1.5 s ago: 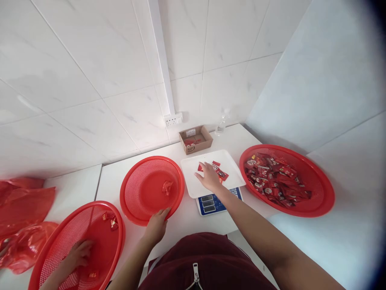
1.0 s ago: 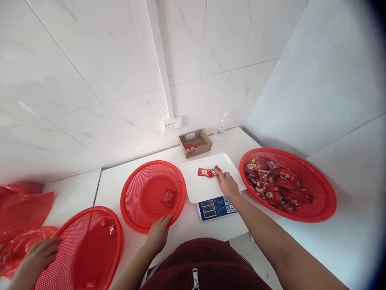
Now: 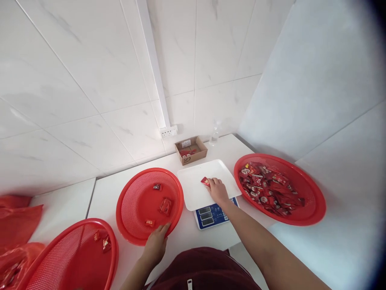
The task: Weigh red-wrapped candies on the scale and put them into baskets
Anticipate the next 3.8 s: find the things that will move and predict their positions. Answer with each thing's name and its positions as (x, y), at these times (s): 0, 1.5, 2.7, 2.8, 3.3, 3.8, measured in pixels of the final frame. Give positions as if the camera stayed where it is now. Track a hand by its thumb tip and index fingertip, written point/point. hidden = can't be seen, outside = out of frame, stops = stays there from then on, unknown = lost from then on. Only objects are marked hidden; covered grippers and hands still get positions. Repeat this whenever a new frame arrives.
small red plastic basket: (150, 206) (138, 187) stops
red candy packet with white label: (206, 182) (136, 191) stops
left hand: (164, 239)/(169, 224) (193, 221)/(193, 206) (226, 206)/(224, 197) (226, 206)/(225, 198) (224, 210)/(223, 201) (218, 219)/(219, 210)

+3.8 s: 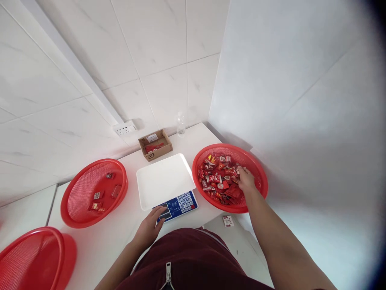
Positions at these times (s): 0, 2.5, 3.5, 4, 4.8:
red and yellow candy packet: hidden (242, 174) (162, 214) (169, 184) (169, 184)
red and white patterned candy packet: hidden (156, 219) (156, 231) (142, 234) (137, 244)
left hand: (163, 219)/(168, 209) (155, 216)/(155, 214) (149, 221)/(155, 221) (134, 232)/(139, 236) (125, 254)/(132, 235)
right hand: (238, 167)/(235, 167) (235, 172)/(238, 170) (151, 224)/(150, 213) (155, 206)/(158, 201) (142, 225)/(145, 222)

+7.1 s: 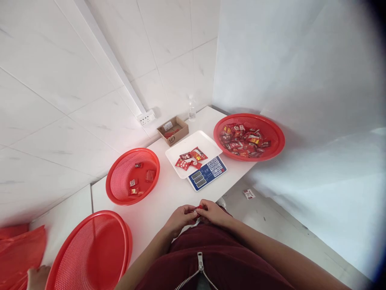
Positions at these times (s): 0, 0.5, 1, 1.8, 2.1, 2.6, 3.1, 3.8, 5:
small red plastic basket: (133, 176) (133, 176) (133, 176) (133, 176) (133, 176) (133, 176) (121, 180) (103, 186) (146, 173)
red candy packet with white label: (133, 182) (133, 182) (133, 182) (133, 182) (133, 182) (133, 182) (131, 183) (125, 190) (125, 190)
small dark-wrapped candy: (138, 165) (138, 165) (138, 165) (138, 165) (138, 165) (138, 165) (130, 194) (110, 263) (110, 263)
small dark red candy: (198, 209) (190, 180) (190, 173) (190, 164) stops
left hand: (199, 213)/(198, 211) (192, 178)/(191, 179) (198, 162)/(188, 151) (158, 192)/(148, 188) (135, 199)/(120, 204) (125, 195)/(107, 199) unknown
right hand: (195, 212)/(201, 212) (200, 200)/(202, 203) (210, 188)/(210, 191) (211, 197)/(209, 197) (204, 204)/(201, 204) (204, 210)/(202, 210) (202, 211)/(200, 211) (203, 206)/(200, 207) unknown

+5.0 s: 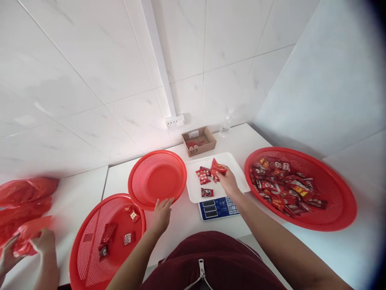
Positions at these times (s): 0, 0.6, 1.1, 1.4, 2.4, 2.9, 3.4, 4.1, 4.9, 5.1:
red and white patterned candy packet: (203, 176) (204, 174) (197, 164) (161, 192) stops
red candy packet with round logo: hidden hidden hidden hidden hidden hidden hidden hidden (220, 185) (218, 177)
left hand: (168, 209)/(173, 200) (165, 209)/(173, 200) (165, 209)/(173, 200) (165, 209)/(173, 200) (165, 209)/(174, 200) (164, 201)/(169, 193) (195, 202)/(197, 192) (218, 204)/(214, 192) (202, 200)/(203, 198) (198, 203)/(199, 200)

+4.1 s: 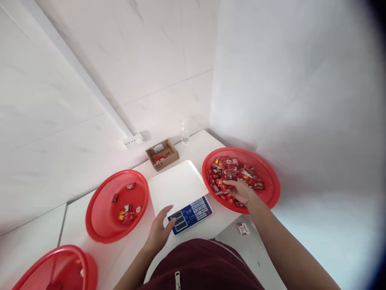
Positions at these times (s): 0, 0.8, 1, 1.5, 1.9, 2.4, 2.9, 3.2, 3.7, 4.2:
red candy packet with round logo: hidden (180, 197) (179, 188) (182, 197) stops
small orange-red candy: hidden (183, 209) (185, 205) (172, 202) stops
red candy packet with round logo: hidden (171, 226) (167, 228) (166, 239) (167, 252) (178, 200) (173, 180) stops
red and black candy packet: hidden (156, 219) (153, 222) (151, 232) (155, 239) (150, 248) (160, 262) (162, 259) (175, 215) (171, 189)
left hand: (174, 218)/(173, 207) (161, 218)/(164, 215) (157, 223)/(160, 219) (154, 234)/(157, 230) (158, 245)/(160, 247) (151, 258)/(154, 257) (161, 283)/(163, 281) (158, 281)/(156, 280) (146, 275)/(150, 254) (143, 281)/(147, 240)
right hand: (223, 183)/(225, 179) (176, 198)/(175, 202) (179, 199)/(179, 199) (173, 209)/(173, 208) (156, 264)/(157, 251) (168, 227)/(172, 216) (153, 276)/(153, 273) (157, 272)/(162, 274) (172, 223)/(173, 228) outside/(133, 281)

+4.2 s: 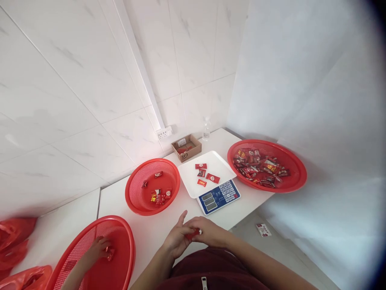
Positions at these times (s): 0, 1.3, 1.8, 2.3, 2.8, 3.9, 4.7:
small red candy with yellow print: (192, 234) (204, 178) stops
left hand: (194, 234)/(186, 211) (193, 228)/(193, 226) (197, 221)/(196, 219) (213, 204)/(211, 203) (221, 195)/(218, 194) (205, 203)/(202, 202) (195, 209)/(192, 208)

